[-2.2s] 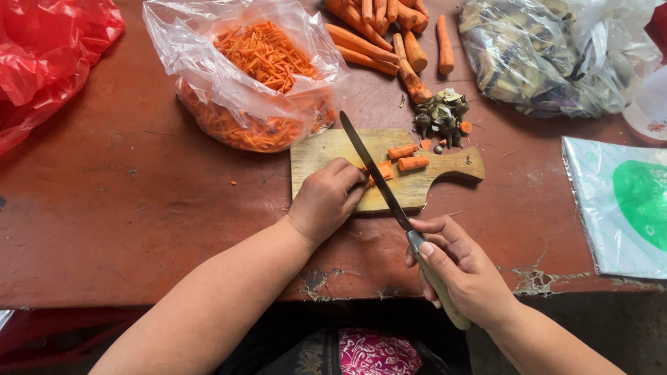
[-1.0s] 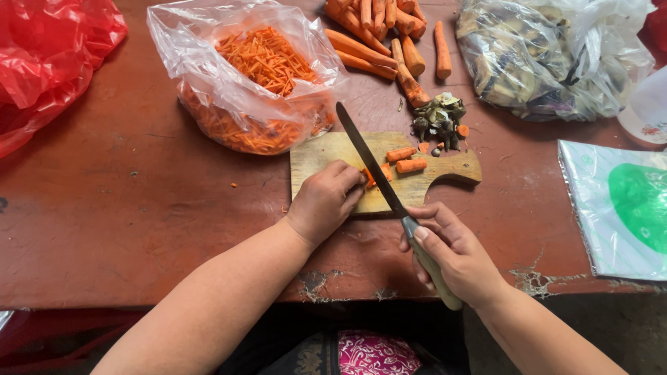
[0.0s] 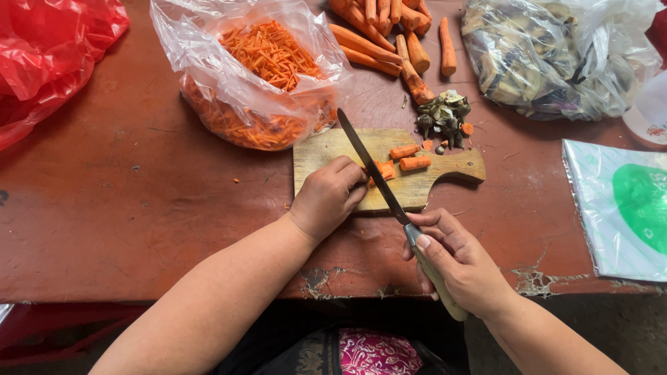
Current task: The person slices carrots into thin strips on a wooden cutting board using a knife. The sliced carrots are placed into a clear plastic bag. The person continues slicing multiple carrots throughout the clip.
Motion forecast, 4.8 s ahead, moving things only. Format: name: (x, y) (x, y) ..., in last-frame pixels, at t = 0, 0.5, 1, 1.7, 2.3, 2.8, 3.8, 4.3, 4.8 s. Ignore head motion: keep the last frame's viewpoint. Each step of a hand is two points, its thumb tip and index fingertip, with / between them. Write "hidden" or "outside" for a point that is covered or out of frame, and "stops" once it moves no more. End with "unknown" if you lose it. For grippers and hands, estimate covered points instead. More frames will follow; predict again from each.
wooden-handled knife: (399, 215) (392, 208) (385, 203) (381, 201) (429, 191) (436, 203) (435, 203) (414, 207) (417, 205)
sliced carrot piece: (377, 174) (376, 174) (374, 173) (377, 170) (377, 174) (386, 167) (384, 171) (369, 161) (370, 158)
left hand: (364, 187)/(362, 180) (363, 188)/(362, 181) (361, 187)/(360, 180) (363, 184)/(359, 176) (363, 185)/(365, 154) (381, 178)/(383, 161) (383, 183)/(382, 165) (374, 174)/(370, 159) (373, 163)/(373, 149)
right hand: (423, 240)/(407, 222) (412, 231)/(400, 215) (404, 227)/(393, 211) (403, 222)/(392, 211) (452, 226)/(440, 204) (455, 232)/(446, 211) (453, 233)/(444, 212) (430, 236)/(421, 216) (433, 233)/(425, 213)

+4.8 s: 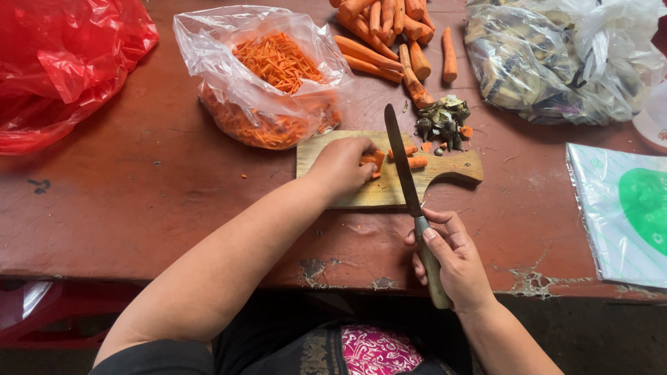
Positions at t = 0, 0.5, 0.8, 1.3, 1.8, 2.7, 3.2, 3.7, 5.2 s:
wooden-handled knife: (414, 206) (417, 207) (417, 207) (410, 213) (410, 213) (405, 215) (404, 214) (412, 212) (393, 226)
sliced carrot piece: (371, 161) (372, 159) (376, 156) (360, 162) (344, 168) stops
left hand: (373, 167)/(374, 153) (372, 158)/(373, 149) (374, 152)/(374, 147) (365, 142)/(369, 142) (339, 166)/(340, 149) (343, 183)/(352, 149) (343, 179)/(364, 157) (348, 188)/(353, 156) (346, 182)/(351, 151)
right hand: (428, 234)/(423, 214) (432, 234)/(426, 215) (432, 233)/(425, 214) (433, 241)/(422, 223) (430, 239)/(420, 222) (424, 238)/(415, 222) (424, 238)/(415, 221) (432, 240)/(423, 221) (412, 252)/(403, 234)

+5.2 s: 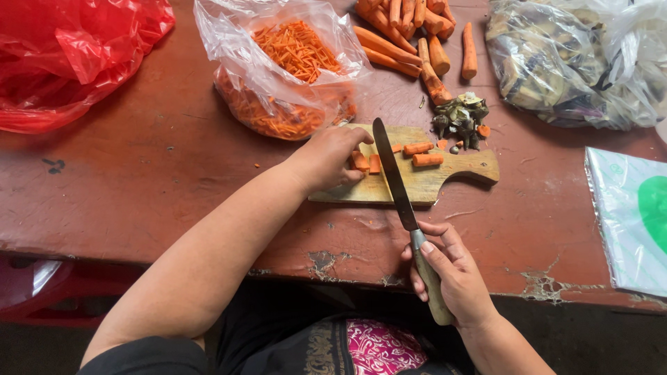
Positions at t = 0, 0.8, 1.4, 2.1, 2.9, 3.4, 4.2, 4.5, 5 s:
wooden-handled knife: (407, 220) (408, 220) (398, 221) (395, 221) (393, 219) (399, 217) stops
left hand: (362, 174)/(369, 143) (359, 173)/(364, 156) (359, 164)/(356, 148) (355, 182)/(360, 148) (355, 168)/(363, 149) (358, 173)/(361, 155) (360, 174)/(362, 157) (364, 180)/(358, 158) (369, 174)/(366, 164)
right hand: (427, 247)/(417, 228) (426, 245)/(417, 226) (414, 246)/(406, 228) (412, 246)/(402, 227) (405, 243)/(397, 224) (415, 240)/(405, 220) (423, 238)/(412, 220) (426, 238)/(415, 220) (420, 242)/(410, 221)

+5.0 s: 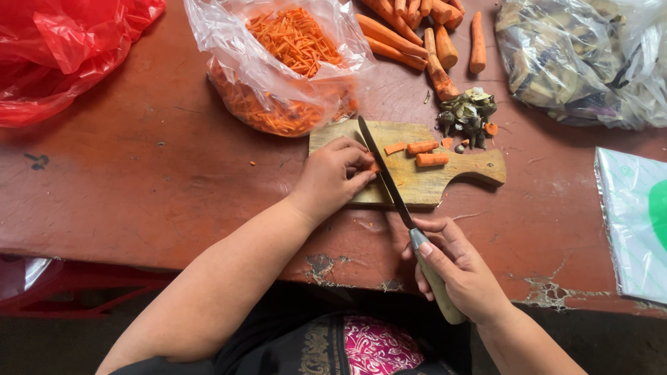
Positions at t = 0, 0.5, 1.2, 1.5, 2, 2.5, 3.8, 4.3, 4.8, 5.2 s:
wooden-handled knife: (407, 219) (409, 219) (406, 219) (401, 220) (410, 222) (410, 227) (403, 218) (393, 212) (402, 215) (402, 217)
right hand: (425, 247)/(415, 224) (428, 246)/(416, 222) (422, 245)/(411, 224) (415, 249)/(406, 227) (429, 250)/(415, 228) (428, 253)/(414, 234) (421, 241)/(409, 227) (407, 235)/(399, 222) (420, 240)/(408, 226) (420, 241)/(407, 227)

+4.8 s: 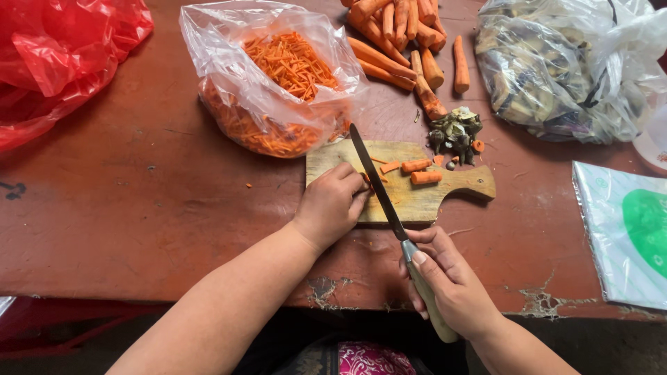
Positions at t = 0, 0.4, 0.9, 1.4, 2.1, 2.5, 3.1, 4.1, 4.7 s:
wooden-handled knife: (400, 232) (400, 234) (396, 221) (398, 231) (398, 233) (392, 228) (398, 223) (382, 219) (394, 220)
right hand: (419, 256)/(406, 243) (419, 257)/(405, 243) (412, 241)/(400, 228) (416, 254)/(402, 240) (416, 256)/(402, 241) (409, 251)/(397, 238) (417, 247)/(405, 233) (394, 241)/(387, 227) (412, 245)/(402, 229)

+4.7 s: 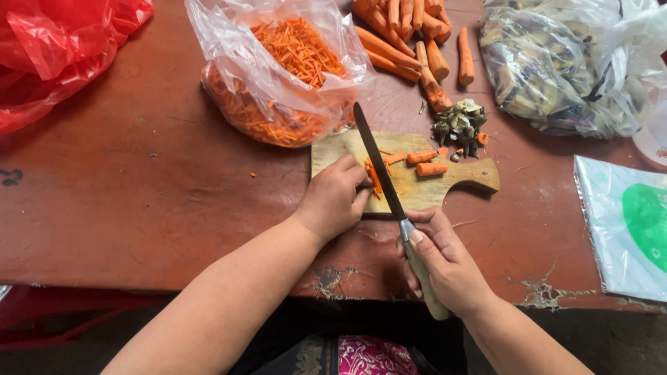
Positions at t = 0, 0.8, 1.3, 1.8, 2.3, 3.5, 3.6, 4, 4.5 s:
wooden-handled knife: (397, 210) (393, 212) (389, 208) (384, 202) (382, 200) (388, 205) (388, 205) (384, 204) (377, 198)
right hand: (415, 236)/(405, 220) (410, 234)/(398, 220) (404, 231)/(394, 218) (398, 224)/(388, 216) (394, 221)/(386, 212) (403, 227)/(392, 216) (402, 225)/(391, 216) (398, 225)/(388, 217) (390, 221)/(383, 212)

